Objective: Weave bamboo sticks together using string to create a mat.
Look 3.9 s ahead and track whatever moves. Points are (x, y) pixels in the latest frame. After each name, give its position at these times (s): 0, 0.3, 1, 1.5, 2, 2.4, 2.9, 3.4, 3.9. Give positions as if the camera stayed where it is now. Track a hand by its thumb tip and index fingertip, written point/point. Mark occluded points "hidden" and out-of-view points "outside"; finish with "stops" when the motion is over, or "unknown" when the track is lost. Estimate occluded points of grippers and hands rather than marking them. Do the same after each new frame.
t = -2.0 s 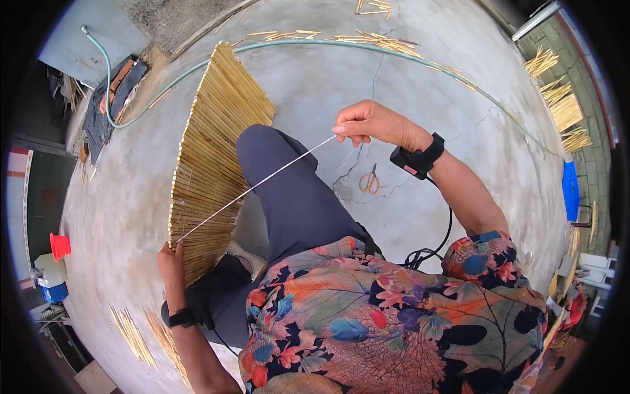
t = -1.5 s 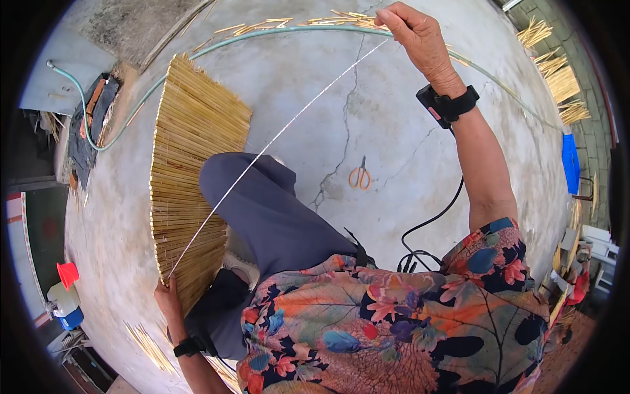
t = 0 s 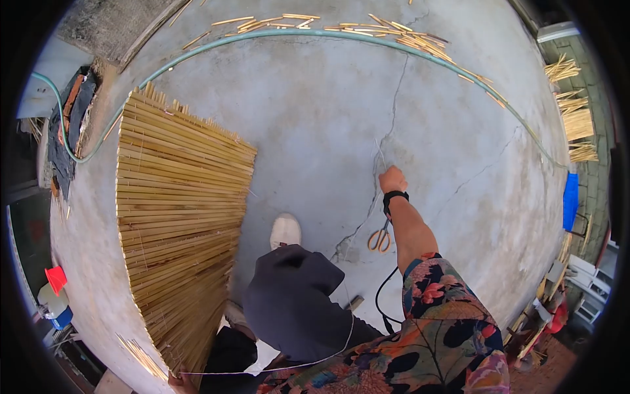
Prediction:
woven bamboo stick mat: (182, 212) (181, 212) (179, 216) (188, 231) (170, 294) (167, 311) (178, 292) (176, 287) (174, 288)
white string: (310, 363) (318, 369) (310, 372) (294, 342) outside (223, 372) (245, 337) (240, 328) (238, 328)
thin metal needle: hidden hidden hidden hidden outside (182, 379) (182, 360) stops
left hand: (184, 368)/(174, 367) (185, 372)/(176, 371) (184, 373)/(180, 372) (186, 368)/(180, 363) (180, 357)/(174, 353) (184, 362)/(178, 354) (180, 349)/(174, 343) stops
right hand: (382, 173)/(387, 171) (380, 176)/(384, 176) (370, 164)/(369, 162) (347, 150)/(347, 152) outside (191, 382)/(190, 375) (194, 362)/(194, 360) (188, 359)/(186, 354) (186, 357)/(181, 354)

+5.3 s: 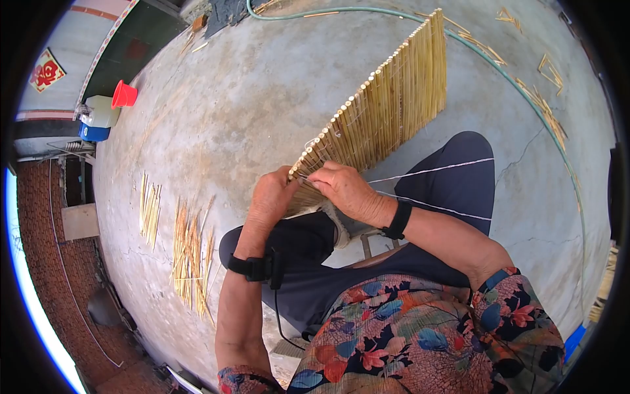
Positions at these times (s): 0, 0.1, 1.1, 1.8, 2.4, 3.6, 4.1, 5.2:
woven bamboo stick mat: (384, 114) (384, 115) (383, 114) (383, 115) (383, 108) (333, 166) (328, 170) (310, 182)
white string: (433, 169) (433, 169) (435, 170) (435, 171) (431, 173) (413, 201) (403, 203) (382, 212)
left hand: (298, 179)/(291, 172) (299, 179)/(292, 172) (299, 179)/(293, 173) (300, 179)/(294, 174) (297, 190)/(293, 180) (305, 220)/(292, 218) (303, 224)/(290, 220) (293, 231)/(281, 229)
right hand: (315, 183)/(312, 180) (315, 183)/(312, 180) (315, 183)/(312, 179) (315, 183)/(311, 179) (310, 193)/(306, 189) (326, 219)/(318, 214) (320, 222)/(315, 218) (315, 229)/(308, 221)

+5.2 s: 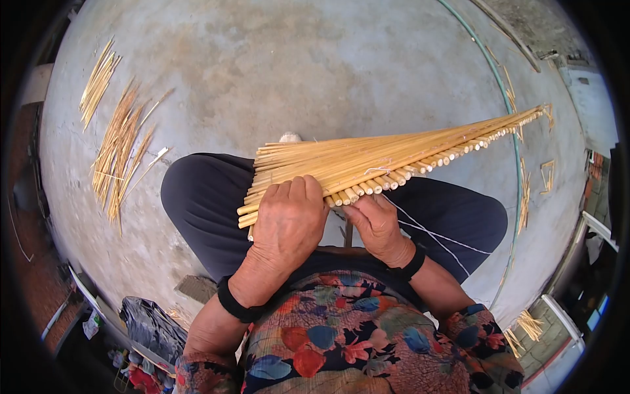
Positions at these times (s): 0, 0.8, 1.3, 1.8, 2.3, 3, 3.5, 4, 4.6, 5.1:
woven bamboo stick mat: (372, 160) (438, 122) (438, 113) (438, 111) (386, 156) (369, 167) (369, 166) (370, 163) (371, 167) (366, 168)
white string: (433, 233) (371, 172) (445, 223) (444, 220) (447, 236) (437, 237) (437, 233) (438, 242) (444, 241) (439, 240)
thin metal needle: hidden (364, 198) (335, 133) (331, 134) hidden hidden hidden hidden hidden hidden
left hand: (318, 201)/(310, 195) (324, 149)/(300, 145) (319, 128)/(288, 126) (318, 132)/(290, 130) (329, 195)/(316, 187) (321, 219)/(319, 186) (325, 215)/(318, 185) (327, 205)/(319, 197) (325, 212)/(320, 199) (323, 212)/(316, 189)
right hand: (343, 209)/(343, 198) (381, 209)/(377, 202) (347, 151)/(346, 137) (341, 150)/(340, 138) (354, 206)/(351, 193) (353, 226)/(354, 217) (356, 227)/(353, 215) (355, 220)/(353, 207) (360, 222)/(356, 211) (353, 223)/(361, 227)

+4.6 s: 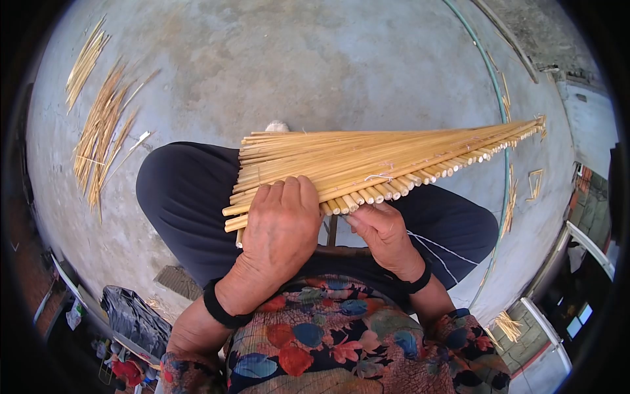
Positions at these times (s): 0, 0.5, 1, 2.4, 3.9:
woven bamboo stick mat: (362, 163) (356, 163) (357, 167) (379, 165) (442, 178)
white string: (435, 246) (430, 245) (432, 245) (444, 269) (422, 264)
left hand: (309, 209)/(304, 194) (307, 208)/(300, 183) (310, 212)/(301, 188) (306, 205)/(303, 200) (322, 171)/(300, 166)
right hand: (346, 221)/(342, 209) (339, 221)/(346, 226) (342, 224)/(347, 224) (342, 205)/(331, 198) (480, 326)/(488, 311)

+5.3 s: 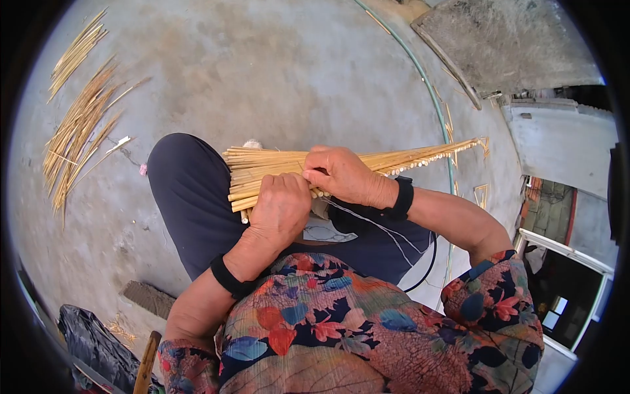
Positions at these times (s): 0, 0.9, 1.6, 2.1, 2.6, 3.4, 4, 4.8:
woven bamboo stick mat: (364, 164) (331, 177) (312, 185) (324, 174) (327, 179) (324, 189) (317, 187) (324, 187)
white string: (379, 227) (350, 105) (308, 182) (309, 160) (318, 104) (308, 184) (307, 185) (311, 180)
left hand: (299, 191)/(292, 188) (296, 203)/(296, 195) (296, 208)/(291, 188) (298, 207)/(295, 190) (297, 199)/(294, 190) (295, 212)/(290, 195) (311, 231)/(301, 206) (309, 221)/(308, 229)
right hand: (307, 173)/(315, 172) outside (313, 186)/(305, 182) (313, 146)/(313, 140) (368, 27)/(361, 25) (314, 182)/(302, 180) (312, 174)/(317, 173) (318, 155)/(320, 158)

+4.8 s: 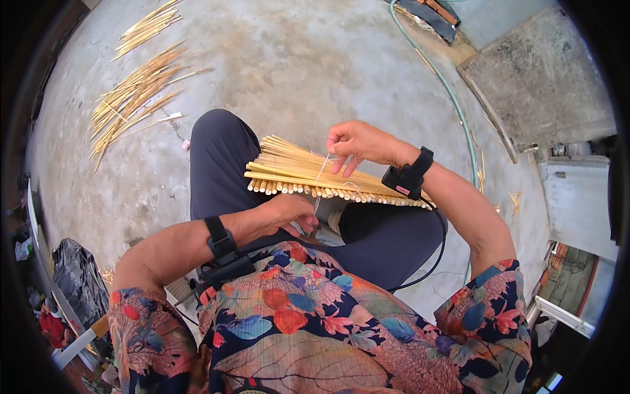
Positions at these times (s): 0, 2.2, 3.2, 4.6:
woven bamboo stick mat: (330, 179) (347, 165) (351, 161) (340, 138)
white string: (321, 172) (354, 102) (350, 122) (324, 134)
left hand: (312, 212)/(309, 219) (312, 196)/(316, 171) (306, 185)/(307, 170) (292, 162)/(298, 136)
right hand: (329, 148)/(332, 153) outside (369, 14)/(361, 16) (355, 168)/(340, 161)

